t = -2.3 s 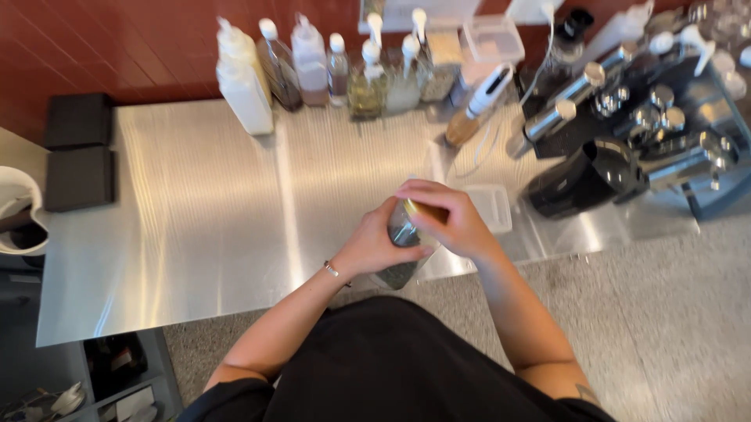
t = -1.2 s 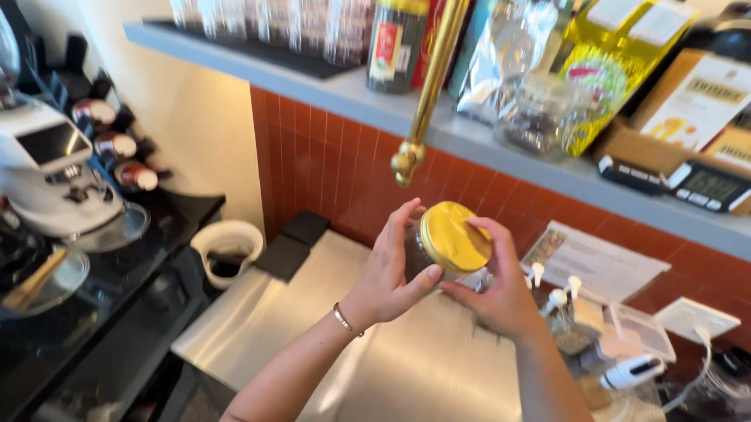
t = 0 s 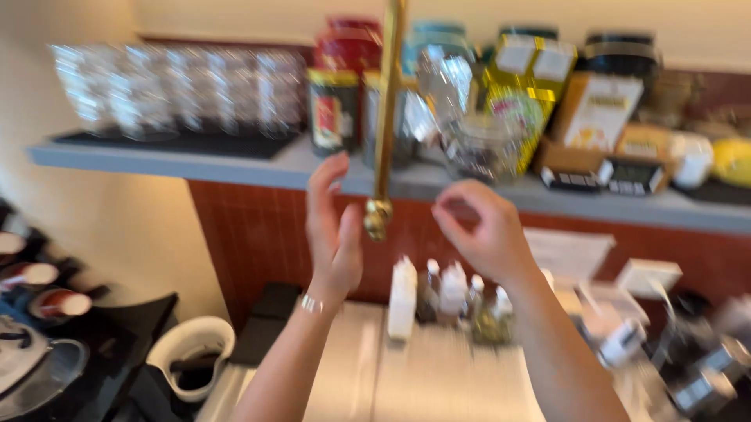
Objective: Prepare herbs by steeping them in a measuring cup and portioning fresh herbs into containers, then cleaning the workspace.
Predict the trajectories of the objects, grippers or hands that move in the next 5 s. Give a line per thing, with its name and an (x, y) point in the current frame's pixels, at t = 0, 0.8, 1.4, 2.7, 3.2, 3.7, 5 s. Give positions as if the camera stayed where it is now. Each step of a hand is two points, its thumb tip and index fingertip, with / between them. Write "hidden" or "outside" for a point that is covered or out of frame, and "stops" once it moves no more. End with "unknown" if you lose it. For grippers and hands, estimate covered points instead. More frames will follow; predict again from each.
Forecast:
left hand: (359, 212)/(348, 171) outside outside outside outside outside outside
right hand: (438, 217)/(444, 208) outside outside outside outside outside outside

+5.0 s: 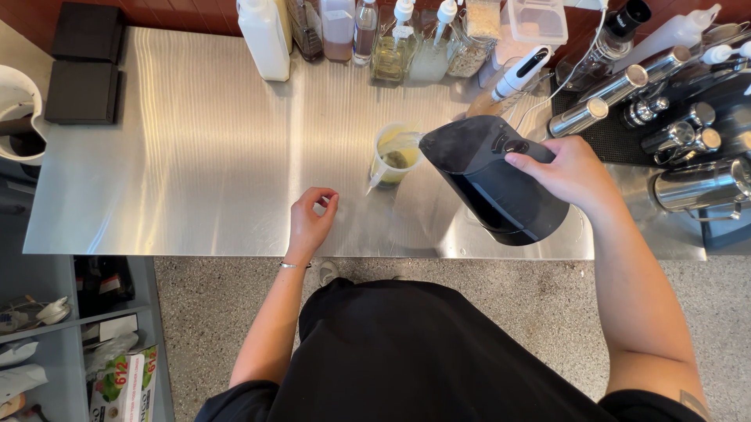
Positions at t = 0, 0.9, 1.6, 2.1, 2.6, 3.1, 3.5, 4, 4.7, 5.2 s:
black electric kettle: (495, 178) (489, 173) (484, 171) (486, 173) (486, 173) (485, 174) (485, 175) (485, 174) (469, 179) (517, 206)
left hand: (336, 198)/(334, 195) (334, 195)/(332, 192) (342, 200)/(340, 193) (348, 200)/(347, 195) (349, 200)/(348, 196) (350, 200)/(349, 196) (349, 200)/(349, 197) (349, 200)/(349, 197) (350, 201)/(348, 197) (367, 239)/(366, 237)
right hand: (511, 160)/(525, 165) (490, 152)/(508, 155) (492, 154)/(504, 158) (491, 152)/(504, 161) (490, 152)/(503, 162) (491, 153)/(503, 163) (492, 156)/(503, 165) (492, 157)/(505, 167) (506, 177)/(512, 187) (583, 249)/(552, 240)

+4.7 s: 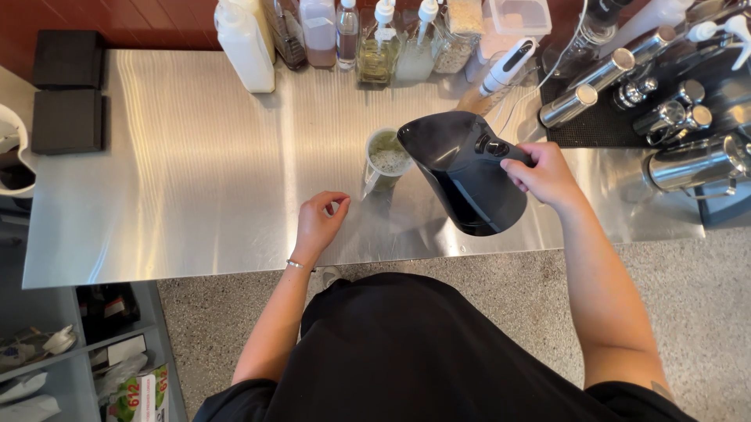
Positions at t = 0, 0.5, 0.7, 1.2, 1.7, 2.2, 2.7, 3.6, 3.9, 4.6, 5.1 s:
black electric kettle: (465, 171) (515, 193) (576, 207) (689, 210) (687, 168) (706, 146) (706, 146) hidden hidden hidden hidden
clear square plastic lid: hidden hidden (473, 193) (473, 193) (475, 179) (582, 181) (692, 256) outside outside outside outside
left hand: (348, 203)/(346, 199) (369, 239)/(368, 237) (391, 243)/(392, 237) (494, 241)/(492, 230) (496, 204)/(499, 201) (624, 193)/(635, 187) (737, 247)/outside outside outside outside outside
right hand: (503, 164)/(510, 174) (588, 231)/(555, 224) (618, 264)/(587, 253) (684, 253)/(648, 246) (669, 210)/(639, 206) (696, 254)/(668, 248) (749, 276)/(734, 269) outside outside outside outside

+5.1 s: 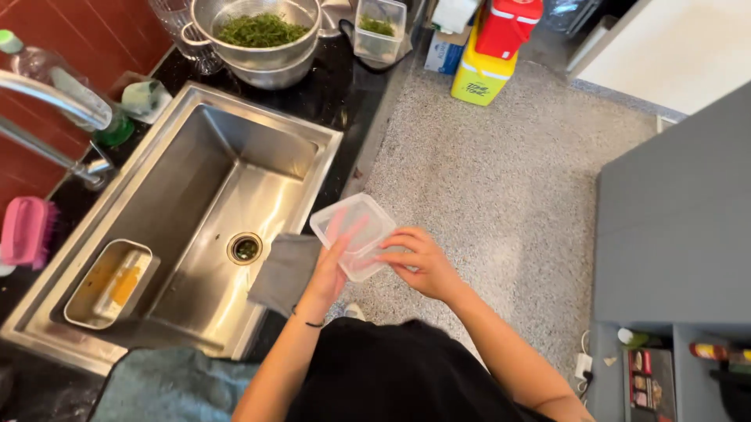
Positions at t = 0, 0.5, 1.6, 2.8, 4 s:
clear square plastic lid: (354, 236) (325, 149) (313, 128) (306, 140) (319, 126)
bunch of green herb sprigs: hidden hidden (322, 22) outside outside
left hand: (337, 234)/(346, 211) (301, 169)/(294, 138) (298, 157)/(269, 134) (292, 170)/(266, 149) (299, 151)/(278, 131)
right hand: (395, 264)/(384, 254) (422, 61)/(411, 58) (327, 8)/(321, 2) outside outside

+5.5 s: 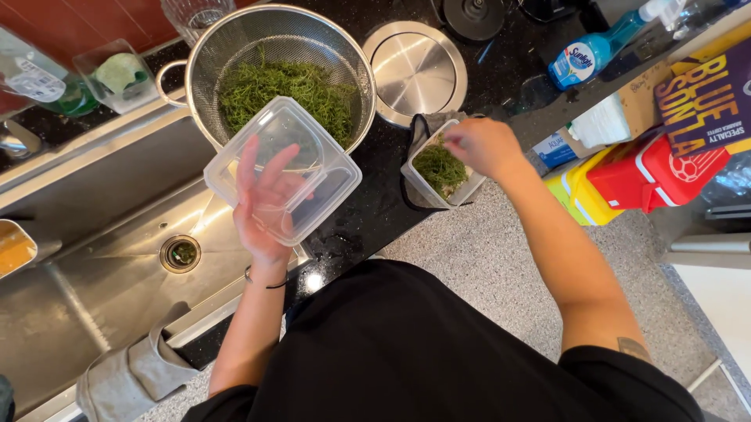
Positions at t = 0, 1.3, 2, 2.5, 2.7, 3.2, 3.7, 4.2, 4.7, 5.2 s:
clear square plastic lid: (283, 170) (209, 187) (212, 203) (215, 197) (215, 197) (222, 199) (224, 193) (231, 192) (228, 192) (245, 182)
bunch of green herb sprigs: hidden hidden (302, 70) (308, 3) (311, 39) (316, 88) (298, 2) (297, 45) (296, 76) (314, 26)
left hand: (242, 195)/(255, 139) (158, 226)/(168, 169) (163, 237)/(172, 186) (165, 233)/(177, 179) (166, 232)/(177, 178) (172, 232)/(184, 178) (177, 224)/(188, 173) (183, 221)/(197, 171) (182, 223)/(194, 173) (196, 206)/(214, 158)
right hand: (446, 148)/(446, 145) (385, 95)/(386, 84) (311, 56)/(305, 50) (316, 1)/outside (322, 99)/(300, 74) (326, 90)/(327, 86) (318, 1)/outside (334, 69)/(333, 61) (313, 92)/(314, 87) (322, 29)/(308, 6)

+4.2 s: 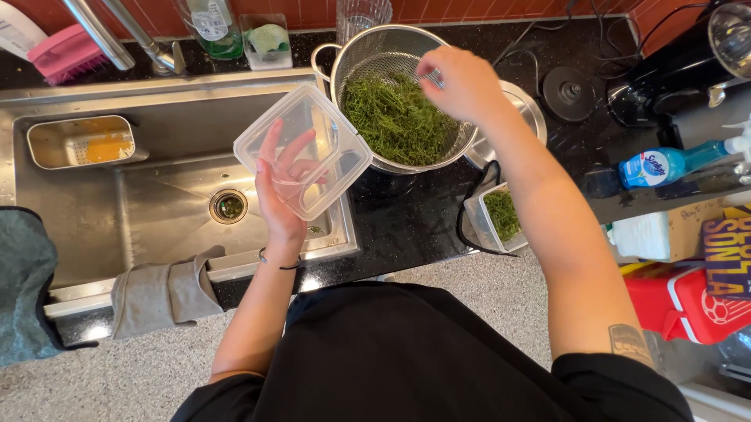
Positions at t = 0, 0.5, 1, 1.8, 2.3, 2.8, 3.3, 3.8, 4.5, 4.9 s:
clear square plastic lid: (303, 151) (300, 150) (318, 148) (378, 157) (393, 165) (399, 179) (421, 212) (430, 219) (437, 223) (436, 223)
bunch of green herb sprigs: (404, 55) (385, 79) (432, 45) (449, 195) hidden hidden hidden hidden hidden hidden
left hand: (257, 158)/(278, 122) (255, 159)/(275, 123) (274, 150)/(298, 117) (340, 149)/(366, 125) (372, 162)/(379, 133) (392, 195)/(400, 166) (400, 246)/(423, 199) (400, 250)/(404, 200) (404, 213)/(410, 200) (407, 209)/(411, 200)
right hand: (423, 86)/(423, 80) (394, 99)/(395, 95) (438, 50)/(435, 28) (451, 213)/(458, 208) (446, 219)/(445, 206) (438, 235)/(434, 228) (444, 228)/(453, 216) (449, 231)/(462, 210) (413, 259)/(462, 207) (412, 259)/(462, 209)

